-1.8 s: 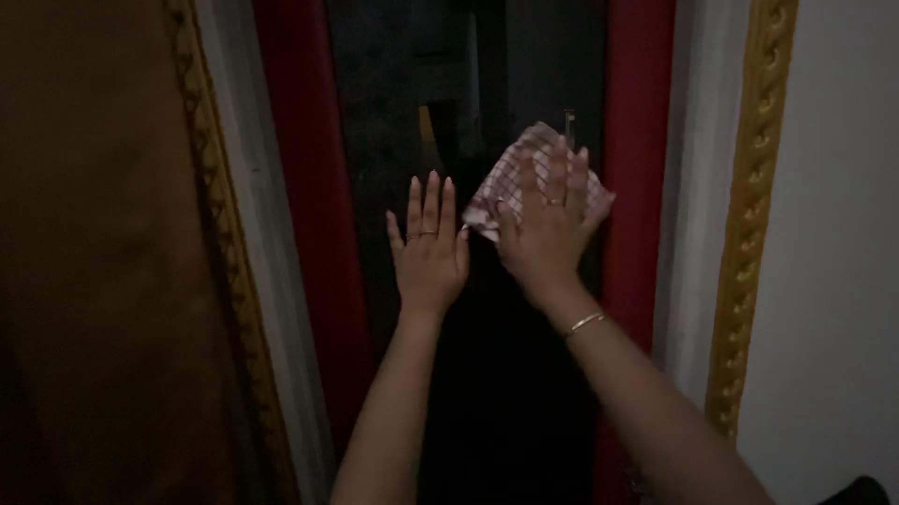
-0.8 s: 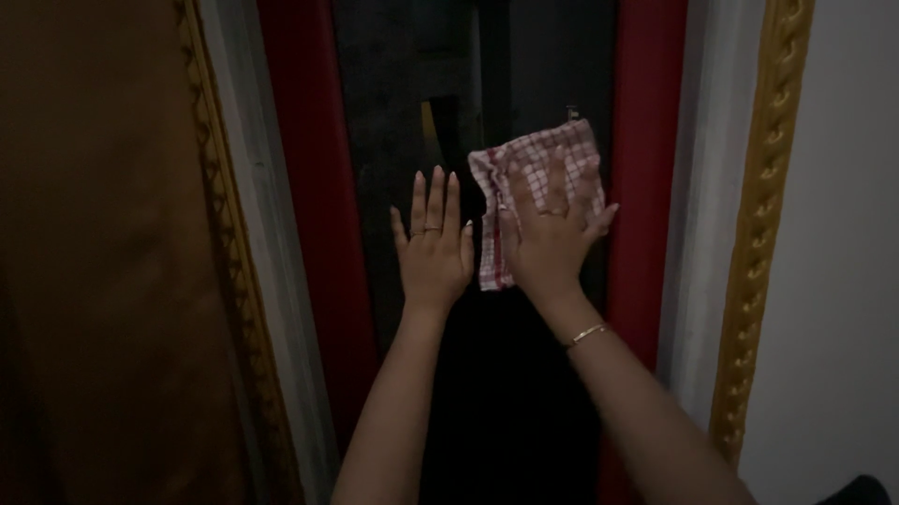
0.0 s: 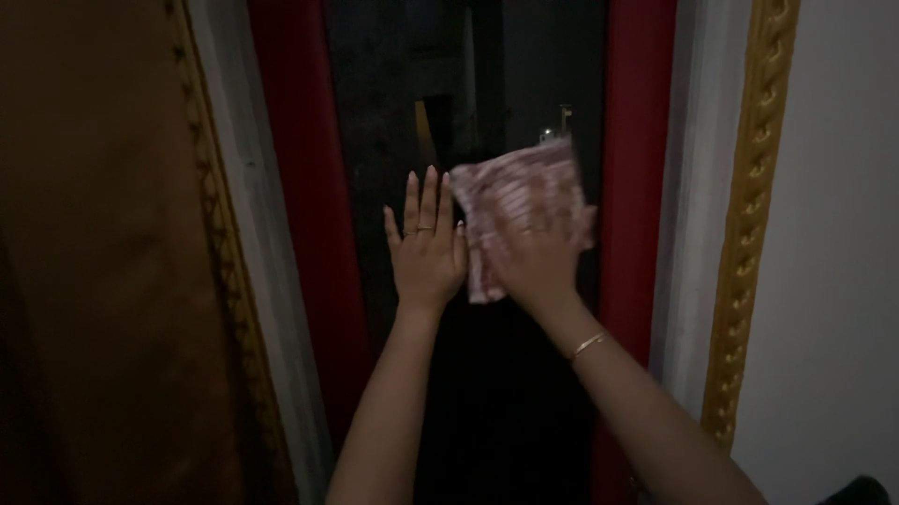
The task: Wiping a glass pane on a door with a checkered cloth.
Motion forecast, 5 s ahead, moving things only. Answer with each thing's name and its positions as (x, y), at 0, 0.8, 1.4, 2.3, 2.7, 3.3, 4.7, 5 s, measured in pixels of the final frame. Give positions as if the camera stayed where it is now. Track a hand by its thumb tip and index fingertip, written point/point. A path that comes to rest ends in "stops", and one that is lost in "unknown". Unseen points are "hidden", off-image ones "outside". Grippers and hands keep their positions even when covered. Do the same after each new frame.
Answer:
red and white checkered cloth: (521, 215) (514, 229) (523, 217) (511, 235) (509, 227) (541, 205) (417, 190) (437, 199)
left hand: (456, 225)/(446, 180) (454, 228)/(445, 183) (456, 226)/(447, 180) (456, 225)/(447, 179) (447, 227)/(444, 183) (460, 225)/(445, 182) (460, 224)/(441, 202) (485, 249)/(462, 206)
right hand: (487, 236)/(491, 193) (480, 253)/(480, 212) (487, 237)/(487, 200) (481, 262)/(471, 222) (480, 257)/(469, 217) (503, 232)/(509, 182) (510, 217)/(517, 170) (511, 218)/(514, 171)

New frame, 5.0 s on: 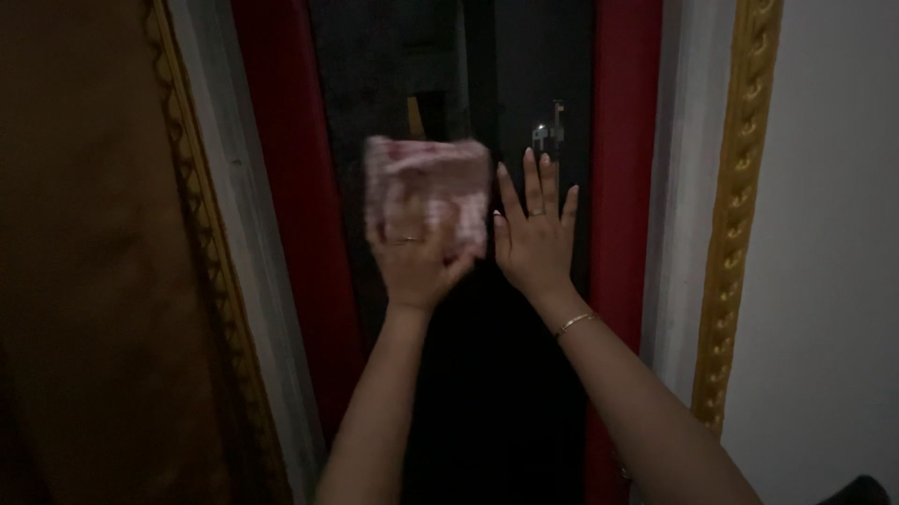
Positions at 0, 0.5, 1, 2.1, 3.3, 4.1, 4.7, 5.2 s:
red and white checkered cloth: (426, 195) (407, 206) (417, 214) (412, 196) (404, 212) (404, 217) stops
left hand: (474, 245)/(450, 202) (468, 238)/(435, 201) (473, 253)/(445, 205) (476, 228)/(438, 184) (465, 240)/(433, 206) (461, 245)/(435, 210) (462, 243)/(432, 206) (462, 251)/(427, 212)

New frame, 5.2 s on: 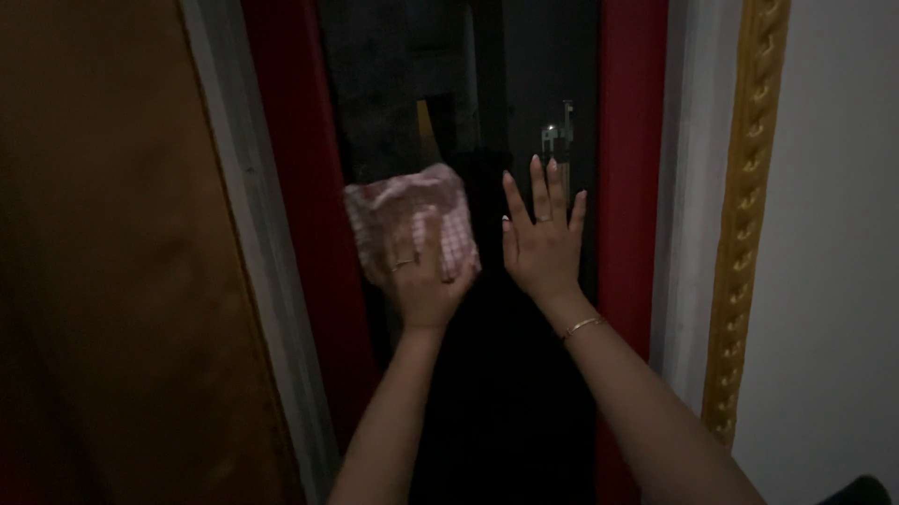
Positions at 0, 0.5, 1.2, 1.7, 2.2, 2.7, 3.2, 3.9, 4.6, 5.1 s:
red and white checkered cloth: (412, 226) (445, 226) (450, 213) (415, 235) (427, 206) (485, 199) (520, 210) (499, 240) (530, 257) (498, 232)
left hand: (468, 253)/(434, 215) (483, 273)/(474, 225) (484, 265)/(483, 222) (465, 267)/(440, 224) (475, 243)/(452, 195) (438, 224)/(428, 180) (451, 232)/(431, 185) (452, 236)/(431, 189) (447, 232)/(430, 186) (451, 242)/(435, 194)
right hand: (508, 219)/(508, 174) (508, 220)/(506, 176) (506, 220)/(507, 179) (509, 219)/(509, 175) (505, 218)/(506, 174) (479, 245)/(496, 198) (505, 239)/(538, 194) (473, 271)/(472, 223) (500, 285)/(514, 230) (472, 261)/(465, 212)

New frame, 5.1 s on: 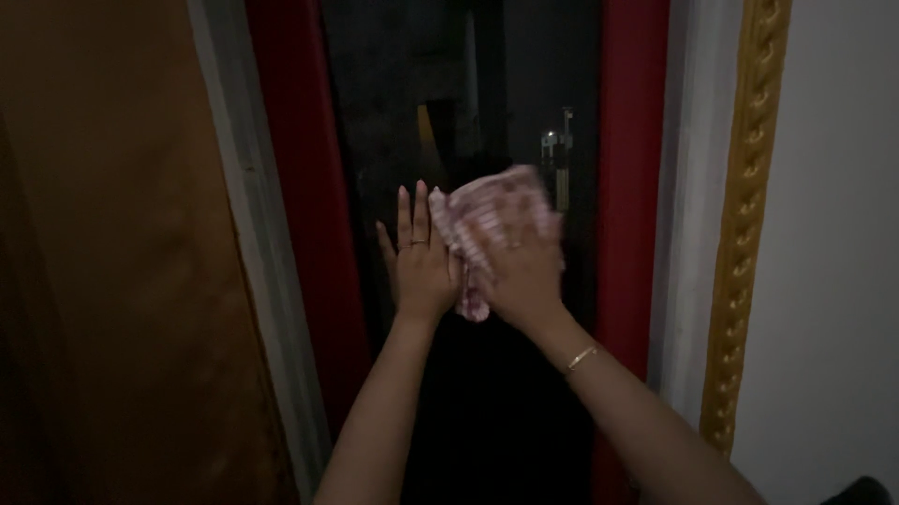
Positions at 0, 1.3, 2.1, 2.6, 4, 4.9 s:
red and white checkered cloth: (499, 236) (513, 264) (531, 214) (499, 211) (507, 275) (472, 205)
left hand: (451, 246)/(436, 198) (439, 251)/(432, 197) (452, 240)/(437, 195) (452, 244)/(435, 197) (438, 246)/(434, 194) (483, 281)/(459, 225)
right hand: (473, 264)/(466, 216) (496, 293)/(488, 251) (506, 239)/(517, 187) (468, 239)/(474, 181) (484, 308)/(472, 261) (459, 239)/(466, 193)

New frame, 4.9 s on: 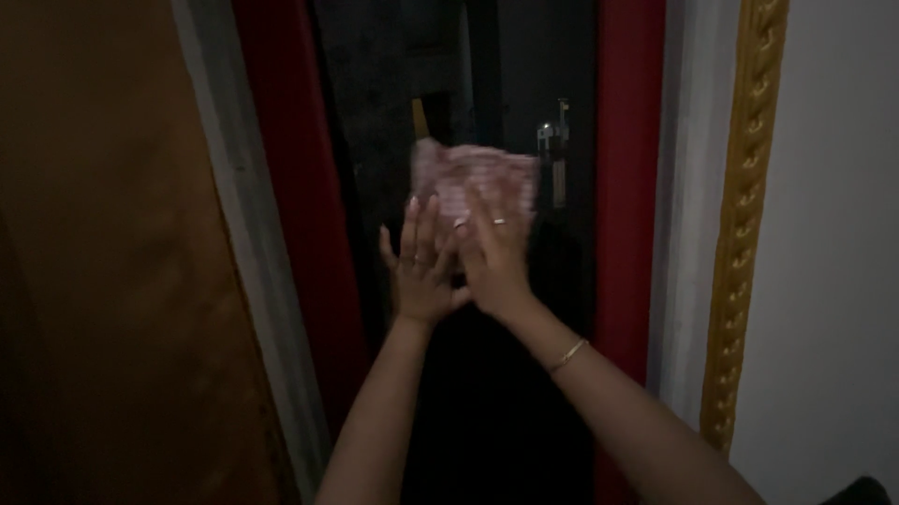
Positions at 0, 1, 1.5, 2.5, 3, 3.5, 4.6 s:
red and white checkered cloth: (473, 196) (425, 210) (415, 207) (449, 222) (429, 223) (420, 221) (433, 208)
left hand: (485, 273)/(460, 217) (478, 253)/(455, 211) (465, 244)/(438, 207) (481, 270)/(476, 229) (464, 255)/(442, 220) (444, 246)/(437, 208) (489, 254)/(465, 213)
right hand: (460, 231)/(467, 184) (490, 227)/(494, 181) (492, 232)/(498, 187) (504, 239)/(516, 194) (500, 232)/(515, 186) stops

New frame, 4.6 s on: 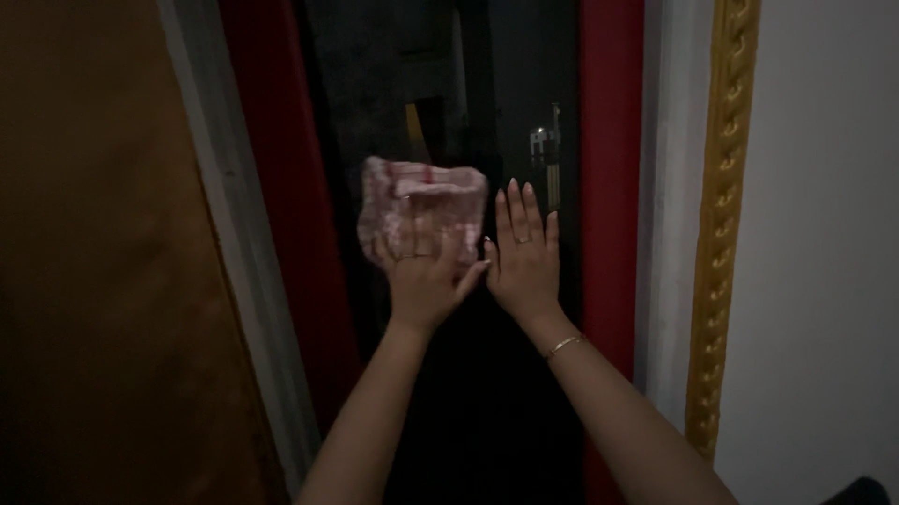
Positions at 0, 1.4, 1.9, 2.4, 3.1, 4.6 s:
red and white checkered cloth: (423, 216) (436, 229) (412, 230) (401, 223) (440, 225) (437, 223)
left hand: (479, 262)/(454, 221) (475, 272)/(470, 235) (460, 262)/(447, 228) (462, 248)/(441, 214) (483, 264)/(474, 227) (478, 274)/(464, 233)

